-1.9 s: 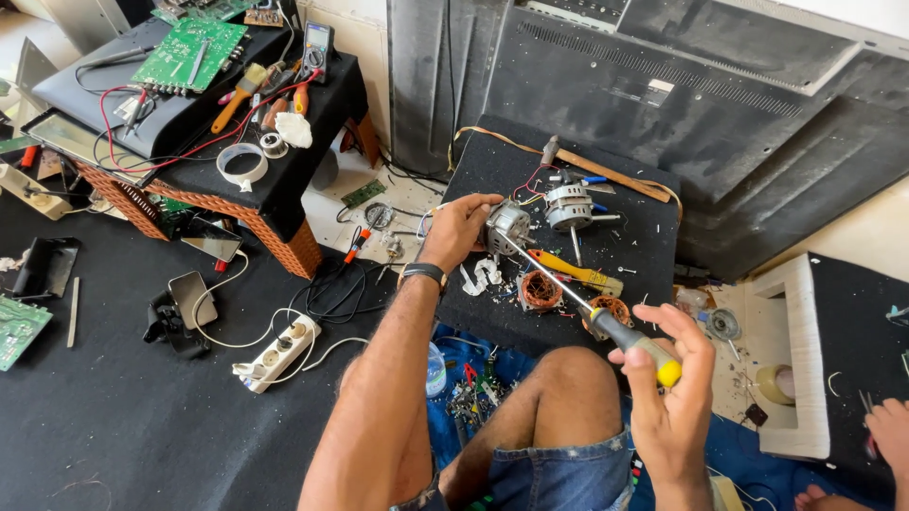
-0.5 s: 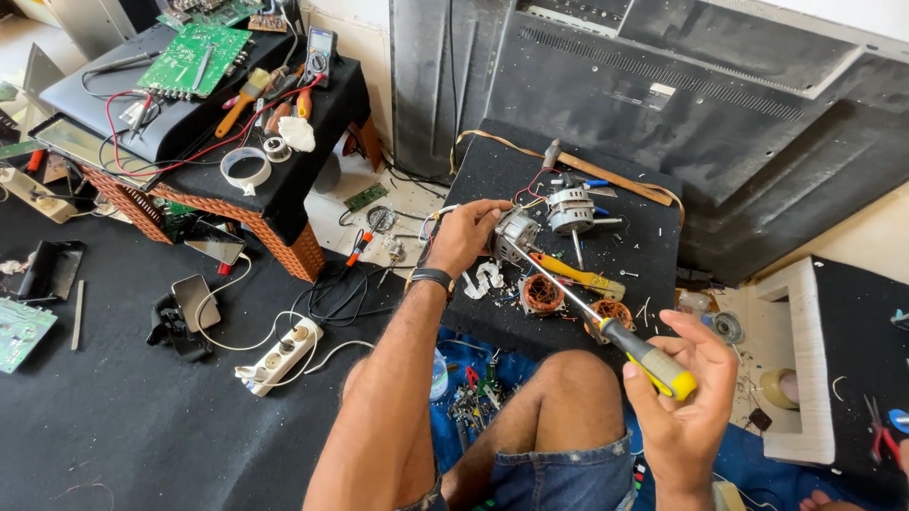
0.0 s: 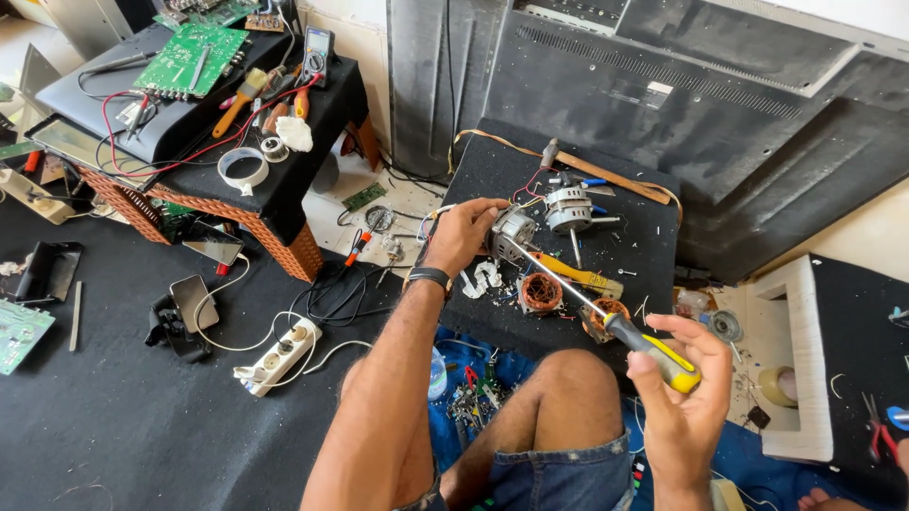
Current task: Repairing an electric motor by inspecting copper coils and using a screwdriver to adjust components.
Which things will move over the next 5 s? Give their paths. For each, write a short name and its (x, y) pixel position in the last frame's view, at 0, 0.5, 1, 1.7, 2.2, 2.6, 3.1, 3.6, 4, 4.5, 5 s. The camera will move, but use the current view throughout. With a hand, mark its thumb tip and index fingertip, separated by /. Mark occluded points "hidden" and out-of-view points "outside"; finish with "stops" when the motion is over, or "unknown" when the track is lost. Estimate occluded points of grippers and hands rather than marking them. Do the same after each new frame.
long screwdriver with yellow and black handle: (611, 321) (607, 319) (608, 318) (613, 316) (617, 316) (618, 314) (615, 318) (622, 318) (645, 345) (564, 272) (556, 277)
left hand: (494, 213)/(505, 205) (493, 210)/(504, 202) (495, 210)/(505, 203) (495, 209)/(505, 203) (494, 210)/(505, 203) (496, 210)/(507, 203) (496, 210)/(507, 203) (492, 208)/(503, 201) (494, 208)/(504, 201) (502, 212)/(513, 205) (498, 199)/(476, 209)
right hand: (635, 361)/(674, 322) (633, 363)/(677, 319) (638, 356)/(674, 318) (641, 351)/(674, 317) (646, 353)/(685, 315) (641, 354)/(686, 318) (637, 364)/(663, 338) (645, 362)/(671, 343) (719, 345)/(727, 318) (525, 226)/(542, 217) (520, 222)/(537, 220)

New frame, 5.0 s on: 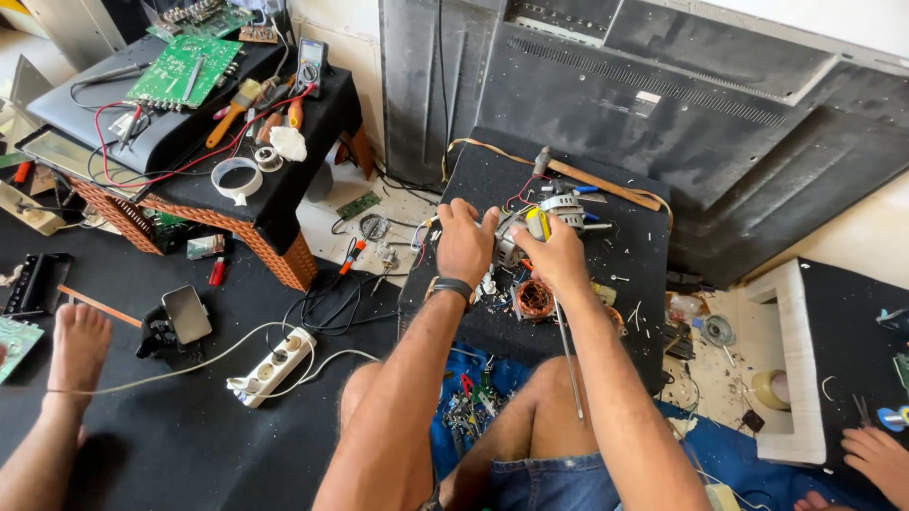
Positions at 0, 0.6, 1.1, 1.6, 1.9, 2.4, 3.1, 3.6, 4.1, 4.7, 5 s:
long screwdriver with yellow and black handle: (552, 284) (549, 287) (551, 289) (550, 292) (547, 291) (547, 298) (532, 303) (531, 304) (534, 304) (626, 305) (617, 312)
left hand: (494, 208)/(473, 218) (494, 211)/(482, 238) (494, 228)/(485, 254) (478, 222)/(481, 227) (489, 232)/(489, 239) (498, 238)/(491, 240) (499, 237)/(487, 242) (501, 241)/(486, 245) (499, 237)/(485, 239) (493, 238)/(475, 238) (491, 238)/(477, 239)
right hand: (516, 231)/(532, 227) (512, 234)/(531, 227) (517, 232)/(537, 226) (519, 234)/(536, 234) (518, 233)/(534, 233) (516, 241)/(533, 230) (500, 254)/(508, 234) (505, 247)/(512, 235) (509, 250)/(515, 231) (616, 270)/(622, 267) (607, 263)/(609, 261)

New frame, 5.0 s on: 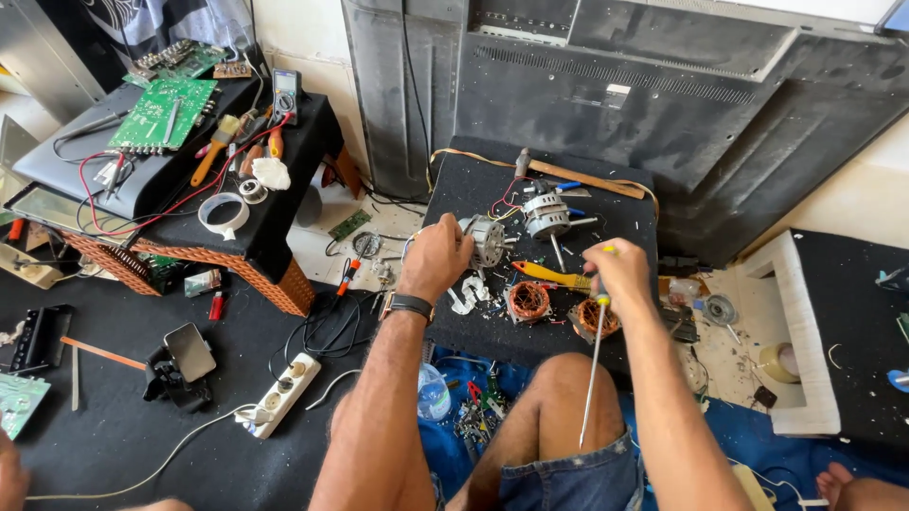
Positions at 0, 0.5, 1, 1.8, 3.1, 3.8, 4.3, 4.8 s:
long screwdriver with yellow and black handle: (602, 301) (476, 333) (478, 324) (600, 281) (518, 362) (518, 387) (576, 429) (615, 458)
silver electric motor: (486, 243) (487, 245) (487, 242) (481, 247) (490, 274) (481, 274) stops
left hand: (468, 241)/(455, 244) (469, 247)/(456, 246) (472, 248)/(457, 246) (461, 249)/(450, 246) (485, 282)/(487, 252) (470, 275)/(472, 256) (465, 274)/(467, 263) (467, 265)/(466, 252)
right hand: (586, 253)/(589, 251) (467, 284)/(469, 285) (471, 277)/(473, 278) (603, 240)/(593, 234) (503, 300)/(508, 296) (521, 312)/(516, 305) unknown

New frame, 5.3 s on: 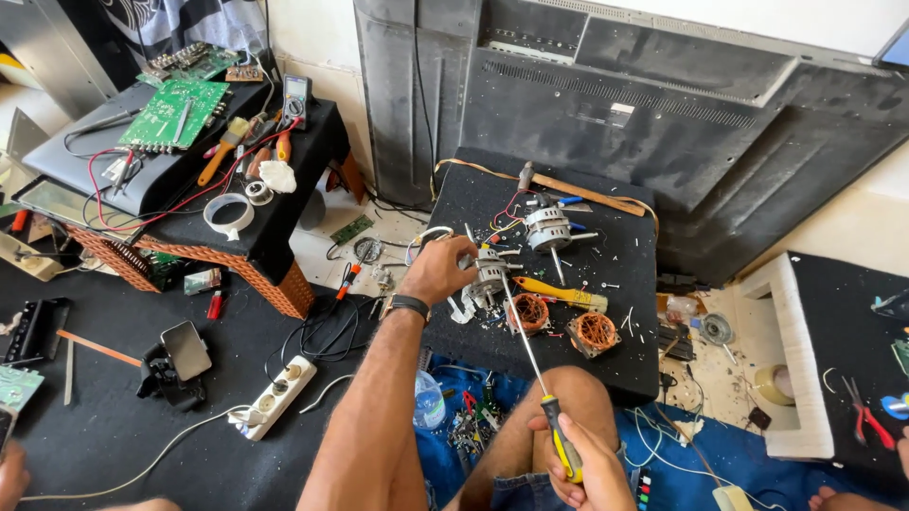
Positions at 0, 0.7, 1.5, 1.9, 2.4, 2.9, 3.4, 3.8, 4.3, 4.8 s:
long screwdriver with yellow and black handle: (548, 400) (568, 404) (581, 396) (584, 394) (588, 388) (593, 386) stops
silver electric motor: (487, 273) (503, 281) stops
left hand: (472, 272)/(474, 262) (496, 276)/(490, 263) stops
right hand: (567, 416)/(530, 427) (577, 430)/(545, 426) (605, 415)/(576, 412) (614, 409)/(573, 415) (624, 404)/(580, 405) (628, 402)/(585, 403) stops

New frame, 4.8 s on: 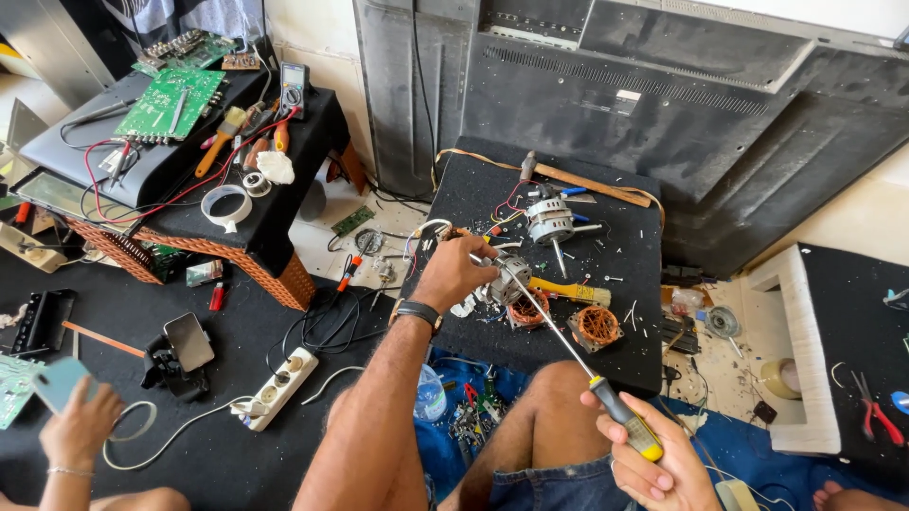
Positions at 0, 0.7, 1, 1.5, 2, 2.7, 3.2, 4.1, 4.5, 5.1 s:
long screwdriver with yellow and black handle: (596, 382) (603, 373) (611, 364) (613, 361) (614, 357) (620, 340) (616, 345) (595, 353) (594, 363) (595, 366)
left hand: (496, 276)/(495, 260) (494, 272)/(494, 255) (496, 273)/(496, 256) (494, 272)/(497, 252) (496, 273)/(499, 254) (488, 264)/(496, 255) (491, 257)/(490, 260) (488, 254)/(486, 259) stops
right hand: (635, 397)/(592, 400) (643, 384)/(607, 376) (675, 387)/(613, 349) (655, 384)/(620, 352) (639, 393)/(619, 343) (645, 374)/(676, 343) (644, 379)/(667, 352) (621, 393)/(633, 365) (616, 403)/(635, 370) (621, 409)/(635, 372)

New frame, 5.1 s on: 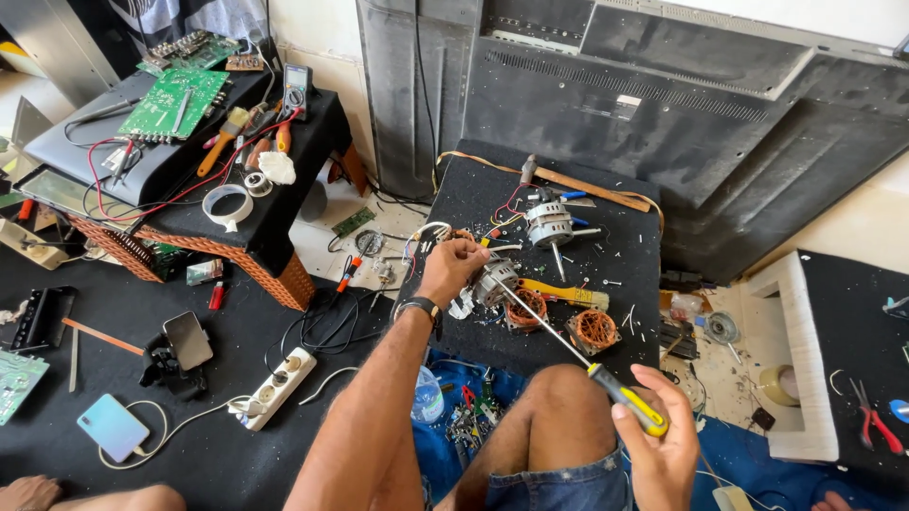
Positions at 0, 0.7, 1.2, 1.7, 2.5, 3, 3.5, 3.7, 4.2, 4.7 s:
long screwdriver with yellow and black handle: (594, 369) (585, 371) (587, 369) (588, 368) (590, 365) (581, 370) (578, 367) (573, 370) (561, 380) (552, 387)
left hand: (486, 254)/(484, 260) (484, 254)/(483, 260) (484, 253)/(482, 260) (484, 253)/(482, 260) (483, 253)/(482, 260) (480, 254)/(480, 260) (459, 266)/(465, 264) (454, 266)/(451, 273) (460, 271)/(457, 282) (460, 270)/(459, 282)
right hand: (619, 412)/(634, 375) (600, 416)/(631, 379) (611, 411)/(633, 379) (621, 406)/(638, 376) (608, 409)/(634, 371) (602, 414)/(627, 377) (601, 401)/(619, 384) (595, 404)/(611, 389) (584, 423)/(593, 398) (569, 431)/(580, 401)

